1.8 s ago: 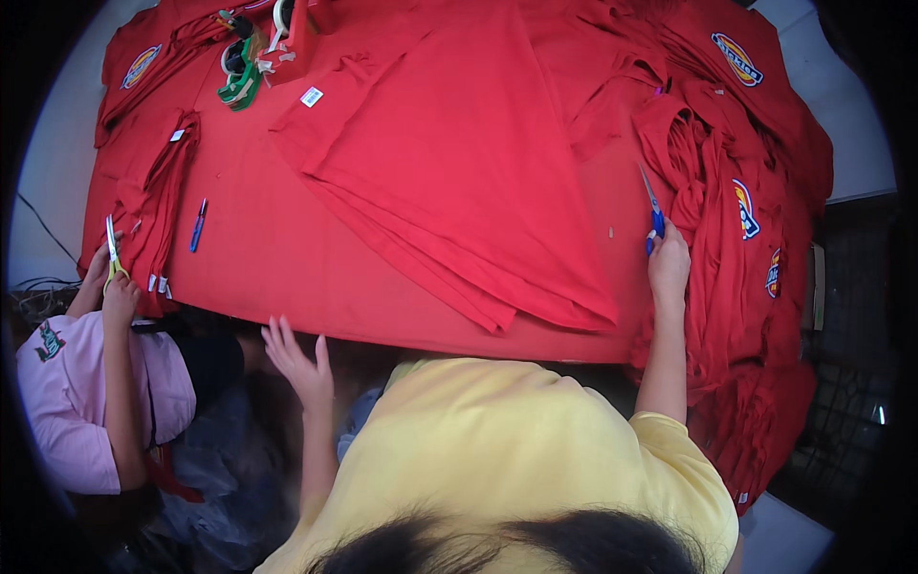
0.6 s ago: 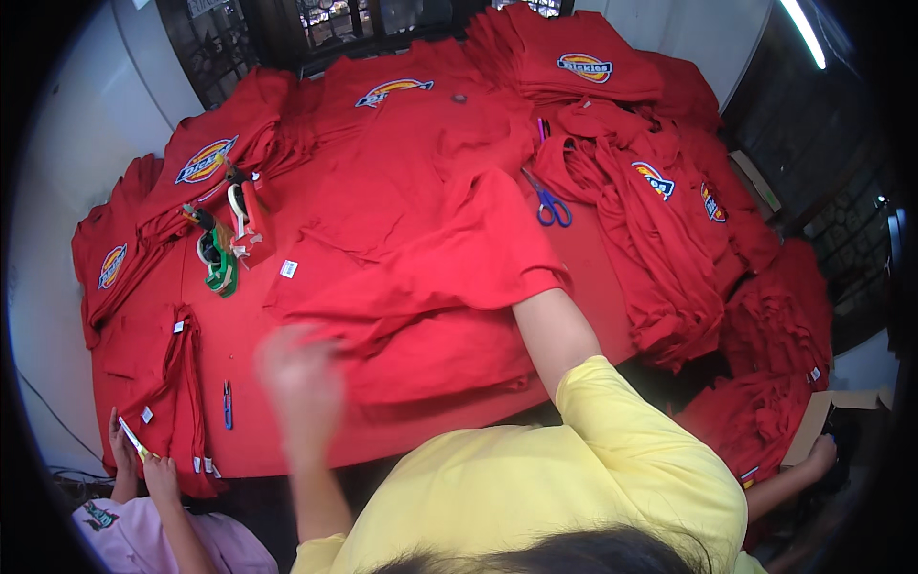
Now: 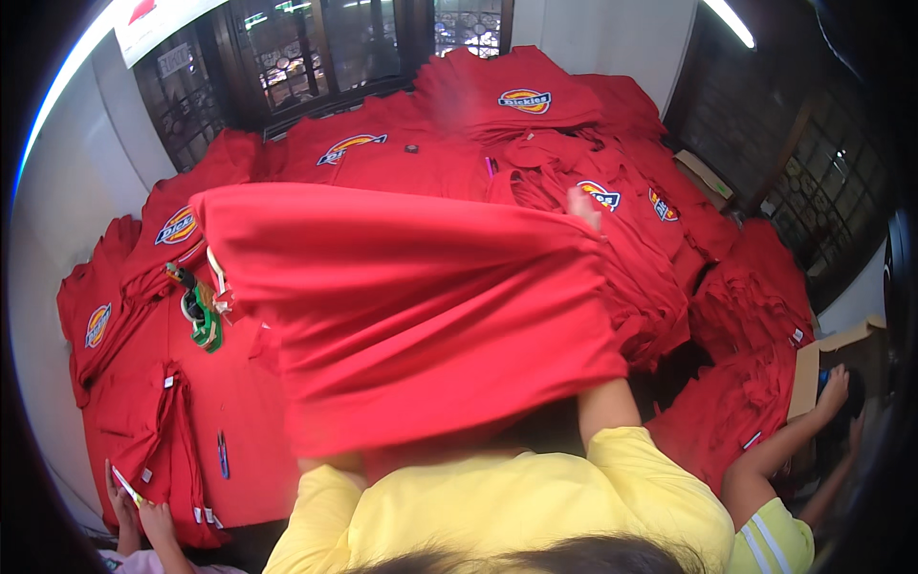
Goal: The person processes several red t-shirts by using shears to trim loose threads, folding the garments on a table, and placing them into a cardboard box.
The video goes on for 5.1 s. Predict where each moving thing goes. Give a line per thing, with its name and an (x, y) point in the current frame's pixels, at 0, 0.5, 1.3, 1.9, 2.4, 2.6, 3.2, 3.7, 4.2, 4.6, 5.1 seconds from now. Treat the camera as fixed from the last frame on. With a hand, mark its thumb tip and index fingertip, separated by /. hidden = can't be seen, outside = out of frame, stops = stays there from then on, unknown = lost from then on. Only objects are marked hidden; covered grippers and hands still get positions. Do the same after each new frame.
blue-handled scissors: (501, 230) (501, 230) (501, 230) (501, 230) (485, 227) (490, 237) (496, 305) (535, 372) (517, 330) (484, 311) (476, 312)
red logo t-shirt: (423, 309) (468, 370) (573, 254) (701, 216) (610, 244) stops
red logo t-shirt: (402, 168) (402, 168) (402, 168) (402, 168) (402, 168) (402, 168) (402, 168) (380, 316) (411, 271) (397, 253) (397, 251)
left hand: (394, 287)/(391, 269) (368, 350)/(372, 345) (423, 120)/outside (607, 373)/(622, 336) (408, 376)/(402, 376) (344, 400)/(341, 408) (389, 388)/(374, 381) (391, 430)/(382, 425) (322, 333)/(326, 334) (328, 346)/(335, 331) (329, 350)/(327, 331)
right hand: (514, 278)/(499, 276) (531, 304)/(508, 331) (671, 44)/(636, 6) (727, 8)/(721, 5) (498, 233)/(499, 227) (509, 249)/(511, 228) (522, 329)/(515, 298) (567, 394)/(550, 373) (523, 359)/(512, 337) (474, 344)/(477, 314) (471, 348)/(475, 315)

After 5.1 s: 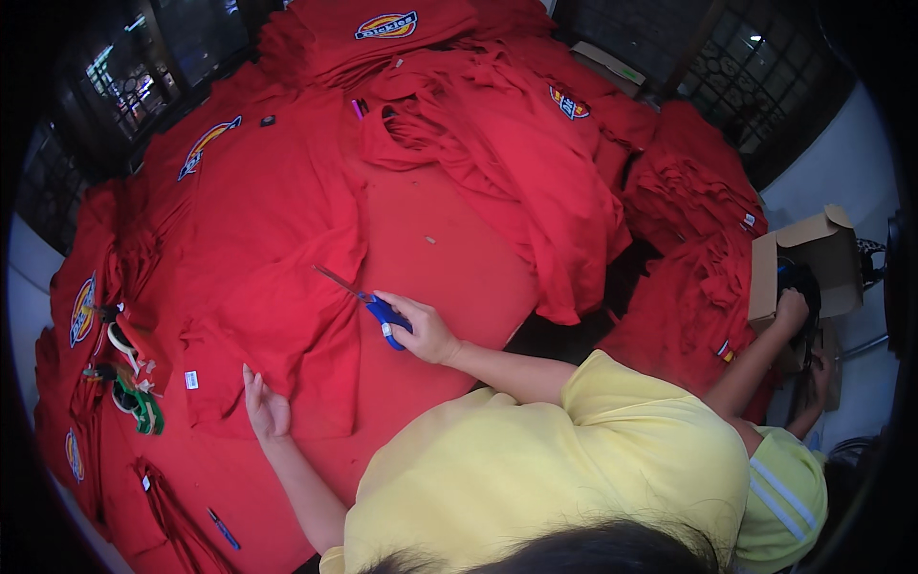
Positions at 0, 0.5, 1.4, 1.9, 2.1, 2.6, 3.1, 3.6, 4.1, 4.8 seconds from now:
blue-handled scissors: (373, 303) (335, 357) (313, 406) (315, 404) (314, 407) (313, 408) (304, 411) (308, 418) (294, 416) (282, 421)
red logo t-shirt: (273, 251) (267, 279) (250, 291) (247, 291) (247, 292) (246, 293) (242, 298) (246, 299) (243, 294) (239, 296)
left hand: (255, 380)/(246, 360) (244, 362)/(256, 346) (304, 385)/(284, 359) (306, 384)/(285, 357) (297, 386)/(273, 361) (292, 391)/(270, 368) (277, 392)/(263, 371) (264, 391)/(256, 377) (293, 394)/(269, 370) (284, 396)/(261, 370)
right hand: (390, 329)/(381, 291) (389, 364)/(371, 326) (374, 407)/(349, 370) (379, 404)/(353, 381) (377, 404)/(352, 378) (380, 405)/(351, 380) (373, 406)/(343, 379) (381, 414)/(351, 379) (363, 411)/(334, 373) (357, 405)/(325, 372)

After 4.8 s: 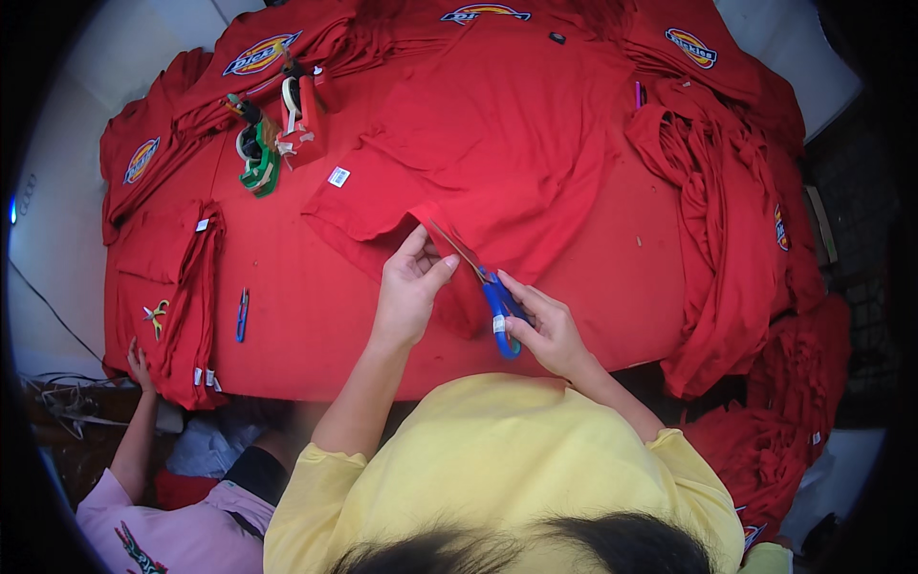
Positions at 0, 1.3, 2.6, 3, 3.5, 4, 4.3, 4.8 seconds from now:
blue-handled scissors: (489, 283) (483, 289) (512, 246) (542, 240) (530, 258) (498, 289) (529, 280) (519, 260)
red logo t-shirt: (488, 148) (480, 160) (483, 171) (484, 169) (482, 174) (480, 191) (478, 196) (479, 199)
left hand: (455, 259)/(447, 221) (424, 255)/(414, 226) (443, 263)/(443, 244) (343, 219)/(352, 208) (340, 213)/(347, 205) (349, 210)/(347, 201) (340, 206)/(340, 200) (508, 322)/(508, 305)
right hand: (505, 319)/(505, 270) (505, 323)/(493, 285) (509, 289)/(518, 240) (542, 274)/(548, 238) (536, 290)/(538, 255) (510, 319)/(504, 290) (533, 310)/(533, 278) (520, 300)/(525, 253)

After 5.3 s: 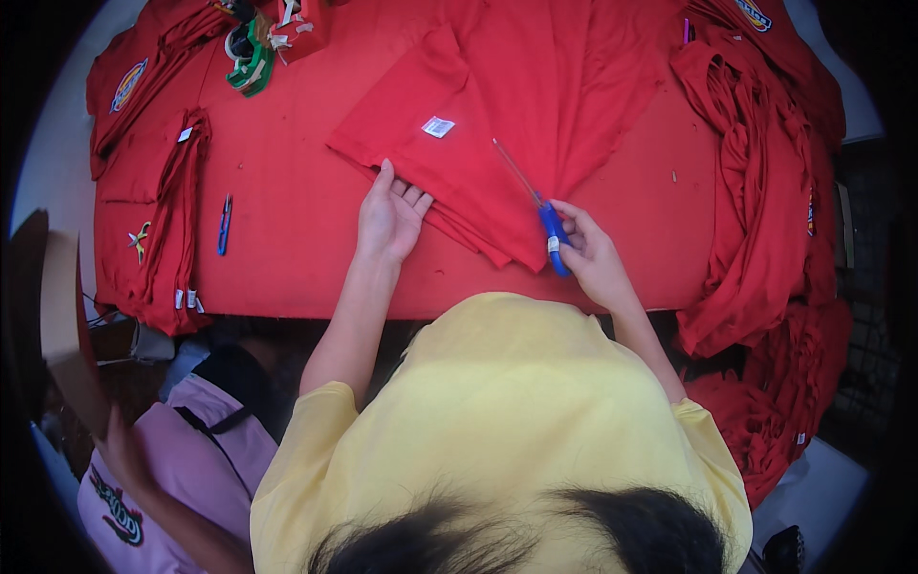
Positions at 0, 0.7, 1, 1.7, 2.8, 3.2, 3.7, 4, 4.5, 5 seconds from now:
blue-handled scissors: (545, 210) (485, 188) (484, 188) (493, 201) (690, 141) (667, 121) (672, 115) stops
red logo t-shirt: (516, 100) (523, 75) (525, 74) (539, 68) (427, 14) (434, 83) (467, 58) (461, 42) (589, 174) (571, 200)
left hand: (392, 158)/(405, 151) (418, 166)/(412, 143) (433, 171)/(419, 144) (439, 177)/(427, 146) (378, 140)/(392, 95) (392, 126)/(410, 82) (380, 110)/(399, 65) (361, 101)/(383, 52) (202, 62)/outside (243, 101)/(388, 50)
right hand: (556, 245)/(554, 207) (510, 232)/(503, 181) (511, 229)/(501, 178) (527, 234)/(507, 194) (680, 162)/(680, 147) (663, 139)/(667, 136) (454, 284)/(430, 281) (535, 139)/(532, 103) (648, 137)/(617, 115) (588, 218)/(566, 205)

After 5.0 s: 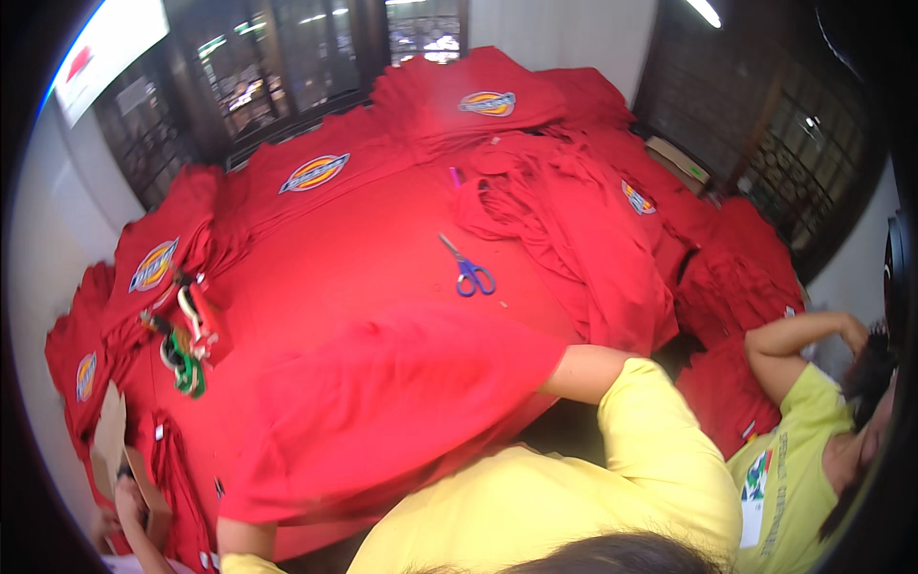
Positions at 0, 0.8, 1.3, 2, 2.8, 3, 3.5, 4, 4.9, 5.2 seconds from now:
blue-handled scissors: (466, 267) (466, 267) (466, 267) (466, 267) (466, 267) (466, 267) (466, 267) (466, 267) (418, 218) (418, 220)
red logo t-shirt: (387, 402) (326, 404) (348, 350) (361, 312) (221, 451) (249, 456) (569, 231) (590, 239) stops
left hand: (209, 428)/(251, 391) (191, 421)/(221, 377) (142, 365)/(147, 312) (426, 384)/(357, 310) (258, 385)/(263, 329) (244, 375)/(258, 325) (440, 90)/(438, 116) (391, 322)/(373, 302) (366, 343)/(353, 324) (364, 343)/(352, 324)
right hand: (425, 396)/(416, 395) (366, 415)/(357, 401) (461, 210)/(431, 200) (279, 194)/(287, 159) (376, 480)/(322, 421) (406, 441)/(370, 418) (706, 325)/(709, 280) (652, 246)/(655, 235) (400, 239)/(413, 215) (411, 255)/(429, 225)

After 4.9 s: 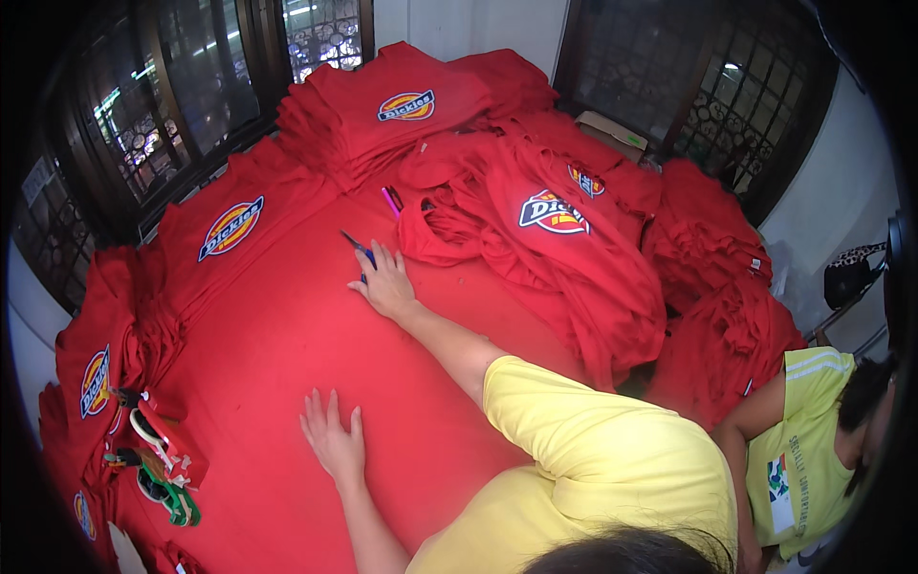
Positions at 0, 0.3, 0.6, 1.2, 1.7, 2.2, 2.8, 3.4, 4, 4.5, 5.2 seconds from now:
right hand: (353, 283)/(361, 251) (370, 298)/(381, 259) (377, 295)/(387, 263) (381, 292)/(383, 265) (385, 292)/(387, 264) (385, 292)/(387, 264) (387, 292)/(389, 264) (397, 289)/(396, 261) (386, 293)/(385, 265) (441, 380)/(448, 336) (394, 315)/(414, 270)

